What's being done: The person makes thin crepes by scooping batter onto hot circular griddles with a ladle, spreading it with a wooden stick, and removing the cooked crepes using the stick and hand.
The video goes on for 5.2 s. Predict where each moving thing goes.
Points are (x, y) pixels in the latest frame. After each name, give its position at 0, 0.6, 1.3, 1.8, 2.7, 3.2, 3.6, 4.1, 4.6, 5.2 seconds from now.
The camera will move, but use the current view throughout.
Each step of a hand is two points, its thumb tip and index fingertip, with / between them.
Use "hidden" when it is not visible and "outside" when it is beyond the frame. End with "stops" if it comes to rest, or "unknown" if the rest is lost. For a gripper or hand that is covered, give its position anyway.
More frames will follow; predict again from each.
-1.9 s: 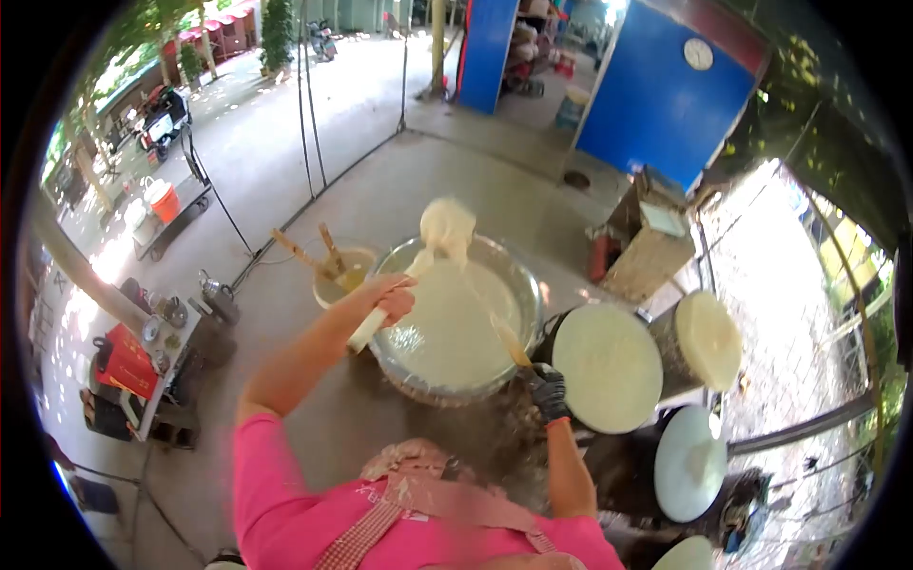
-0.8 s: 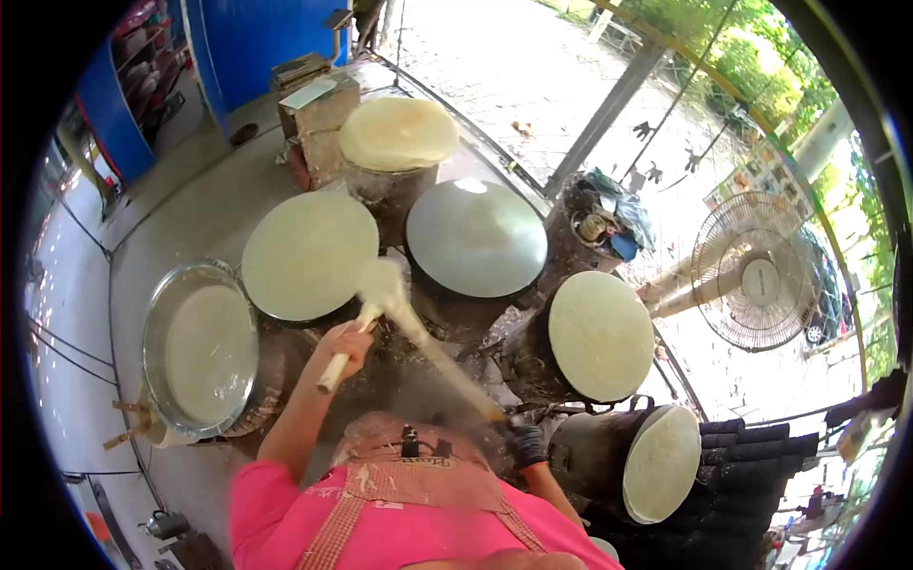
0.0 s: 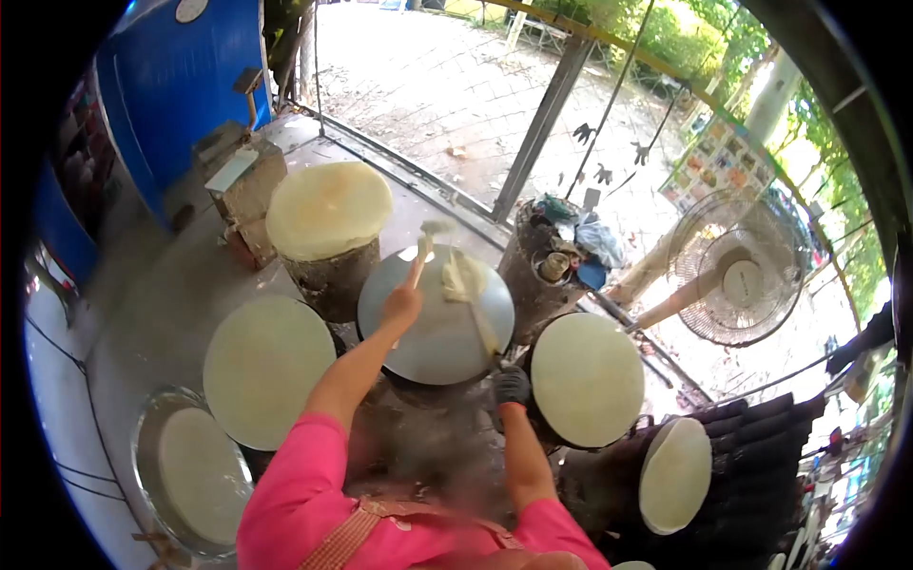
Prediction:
ladle with pale handle: (421, 259) (333, 372) (342, 385) (349, 435) (342, 465) (338, 483) (309, 492) (290, 520) (303, 521) (345, 499)
flat wooden spreading stick: (479, 316) (442, 305) (440, 304) (471, 290) (424, 280) (408, 304) (513, 385) (457, 399) (430, 389) (494, 340)
left hand: (411, 296)/(413, 265) (328, 406)/(325, 373) (347, 422)/(334, 389) (364, 478)/(347, 450) (364, 501)/(344, 478) (360, 519)/(341, 497) (317, 533)/(308, 509) (293, 559)/(289, 531) (303, 561)/(313, 543) (339, 537)/(348, 524)
right hand: (498, 368)/(500, 371) (477, 343)/(477, 343) (481, 349)/(479, 343) (505, 317)/(501, 315) (482, 302)/(478, 302) (475, 305)/(475, 308) (567, 413)/(568, 405) (451, 444)/(450, 445) (441, 427)/(447, 427) (498, 396)/(500, 398)

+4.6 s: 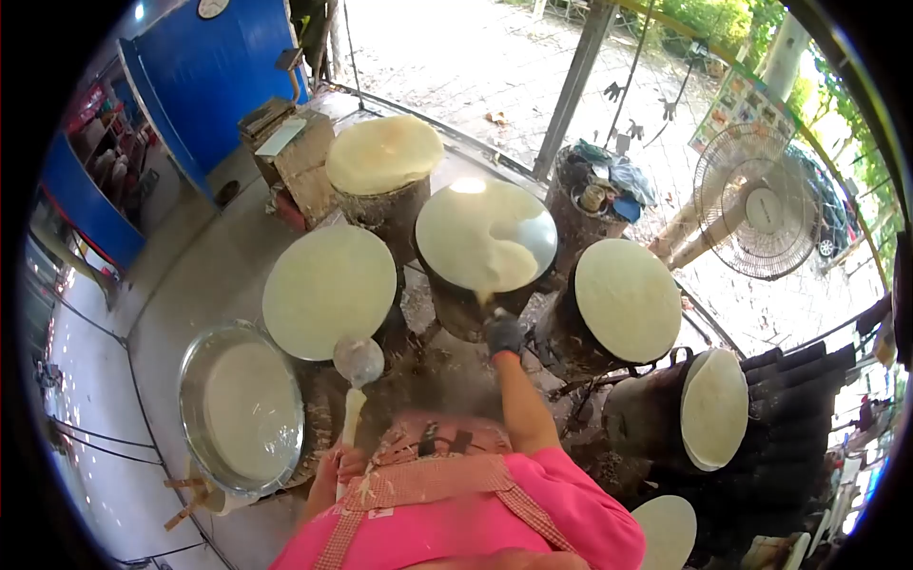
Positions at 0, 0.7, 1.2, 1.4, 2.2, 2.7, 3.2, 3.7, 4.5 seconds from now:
ladle with pale handle: (354, 406) (399, 383) (408, 388) (400, 383) (391, 319) (467, 265) (471, 329) (602, 415) (632, 387)
flat wooden spreading stick: (484, 285) (540, 246) (558, 229) (526, 259) (535, 246) (499, 285) (521, 328) (667, 377) (793, 374)
thin round crepe: (713, 408) (713, 408) (713, 408) (713, 408) (713, 408) (713, 408) (713, 408) (713, 408) (741, 415)
left hand: (347, 451)/(361, 432) (389, 421)/(399, 410) (408, 427)/(409, 413) (389, 417)/(398, 407) (386, 332)/(378, 346) (472, 271)/(469, 276) (461, 341)/(472, 340) (584, 416)/(599, 427) (618, 388)/(622, 391)
right hand: (494, 320)/(499, 323) (545, 297)/(547, 301) (557, 250)/(558, 251) (546, 281)/(540, 288) (557, 285)/(560, 288) (525, 331)/(529, 324) (537, 389)/(549, 374) (654, 446)/(662, 446) (776, 416)/(772, 420)

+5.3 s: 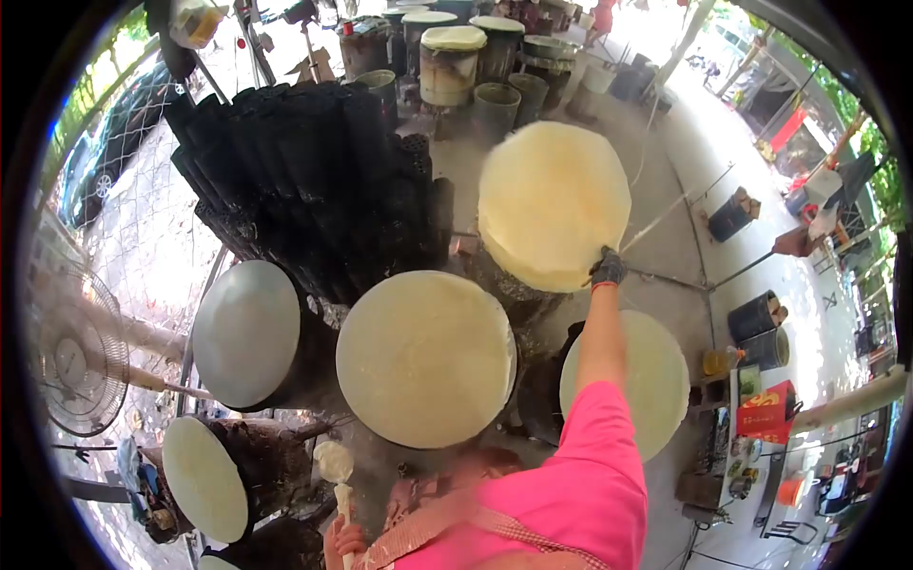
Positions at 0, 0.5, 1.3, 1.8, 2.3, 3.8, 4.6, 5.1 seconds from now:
ladle with pale handle: (342, 497) (347, 527) outside outside hidden (200, 352) (182, 389) (192, 431)
flat wooden spreading stick: (653, 225) (582, 223) outside outside hidden (265, 355) (257, 308) (278, 315)
thin round crepe: (553, 205) (544, 227) stops
left hand: (340, 517)/(351, 510) (352, 549)/(361, 535) outside outside unknown
right hand: (602, 242)/(601, 249) (572, 281)/(589, 293) outside outside unknown

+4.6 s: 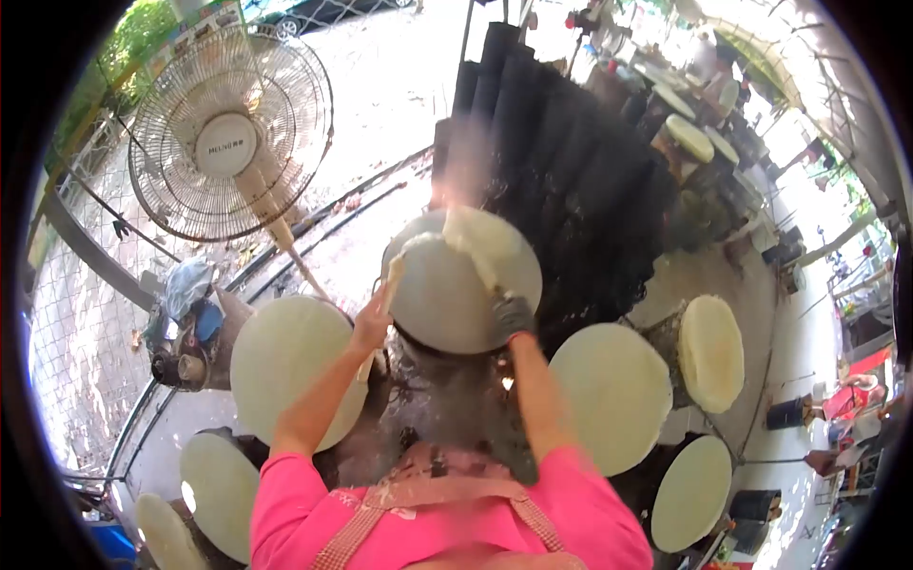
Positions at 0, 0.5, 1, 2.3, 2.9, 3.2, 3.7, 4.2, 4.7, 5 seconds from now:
ladle with pale handle: (389, 292) (361, 337) (369, 341) (359, 430) (333, 448) (317, 465) (305, 490) (337, 473) (351, 445) (347, 445)
flat wooden spreading stick: (482, 265) (519, 292) (469, 287) (460, 309) (536, 360) (430, 370) (453, 373) (513, 333) (498, 343) (531, 258)
left hand: (386, 319)/(383, 290) (356, 378)/(353, 343) (370, 383)/(361, 348) (383, 470)/(358, 445) (346, 493)/(329, 459) (324, 506)/(316, 473) (302, 524)/(311, 522) (334, 508)/(335, 514) (344, 480)/(339, 493) (340, 481)/(339, 492)
right hand: (502, 305)/(508, 302) (504, 326)/(505, 321) (506, 330)/(502, 320) (532, 311)/(520, 307) (606, 369)/(605, 366) (478, 408)/(487, 410) (471, 413)/(476, 415) (519, 378)/(518, 384) (507, 379)/(512, 379) (532, 305)/(536, 312)

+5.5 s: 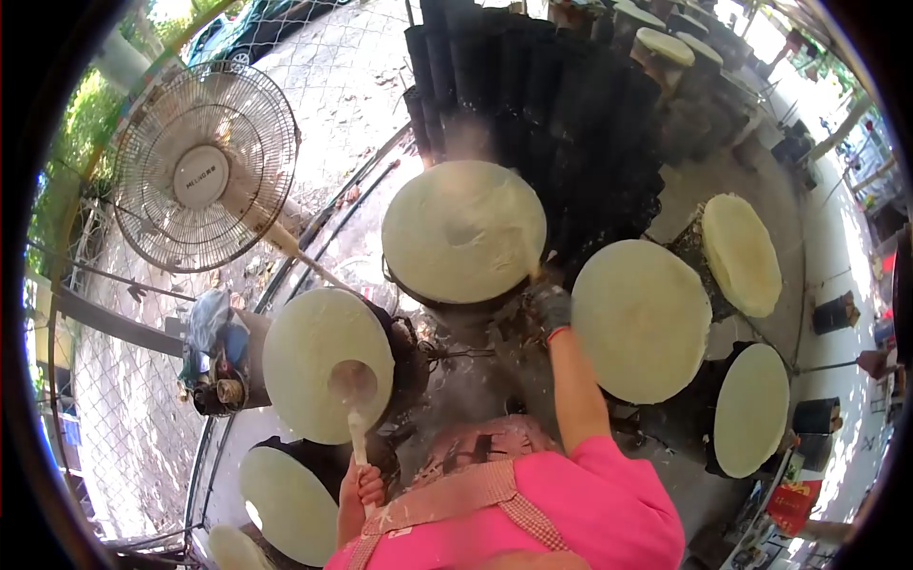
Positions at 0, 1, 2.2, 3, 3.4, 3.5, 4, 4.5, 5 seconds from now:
ladle with pale handle: (357, 430) (396, 285) (541, 479) (552, 524) (524, 537) (515, 532) (492, 524) (476, 523) (489, 518)
flat wooden spreading stick: (529, 254) (534, 251) (649, 392) (727, 372) (710, 248) (695, 232) (659, 212) (681, 228) (775, 201)
thin round crepe: (639, 321) (639, 321) (639, 321) (639, 321) (639, 321) (634, 324) (638, 319) (663, 342) (741, 347)
left hand: (359, 458)/(361, 475) (404, 296)/(404, 302) (527, 496)/(527, 511) (546, 536)/(558, 528) (521, 550)/(532, 541) (513, 548)/(524, 539) (491, 538)/(498, 529) (474, 536)/(483, 527) (487, 529)/(486, 546)
right hand: (531, 288)/(525, 287) (556, 308)/(563, 306) (662, 455)/(663, 451) (710, 443)/(712, 442) (719, 314)/(723, 311) (712, 295)/(715, 291) (701, 271)/(704, 268) (740, 320)/(748, 312) (814, 293)/(821, 289)

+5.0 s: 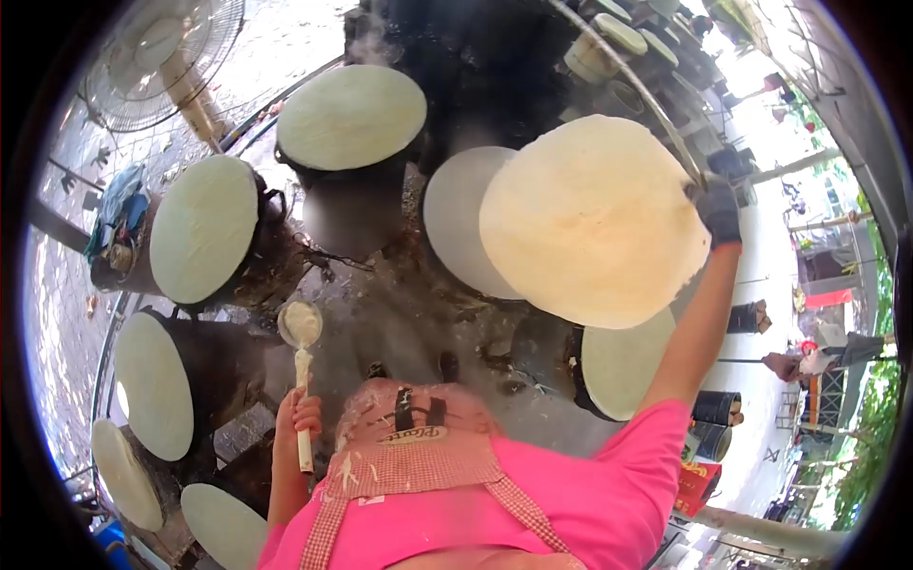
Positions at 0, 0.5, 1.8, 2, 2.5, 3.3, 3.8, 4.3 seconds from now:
ladle with pale handle: (302, 370) (405, 354) outside outside outside outside (371, 514) (534, 213)
flat wooden spreading stick: (639, 88) (680, 110) (311, 525) outside outside outside (420, 447) (599, 289)
thin round crepe: (595, 221) (703, 176) hidden hidden hidden hidden (636, 205) (636, 205)
left hand: (301, 387)/(296, 405) (397, 373)/(413, 360) outside outside outside outside (370, 517)/(376, 520) (534, 238)/(528, 222)
right hand: (688, 183)/(699, 185) (736, 194)/(739, 192) (339, 470)/(341, 460) outside/(336, 563) (401, 563)/(389, 553) outside (496, 443)/(498, 438) (603, 350)/(613, 337)

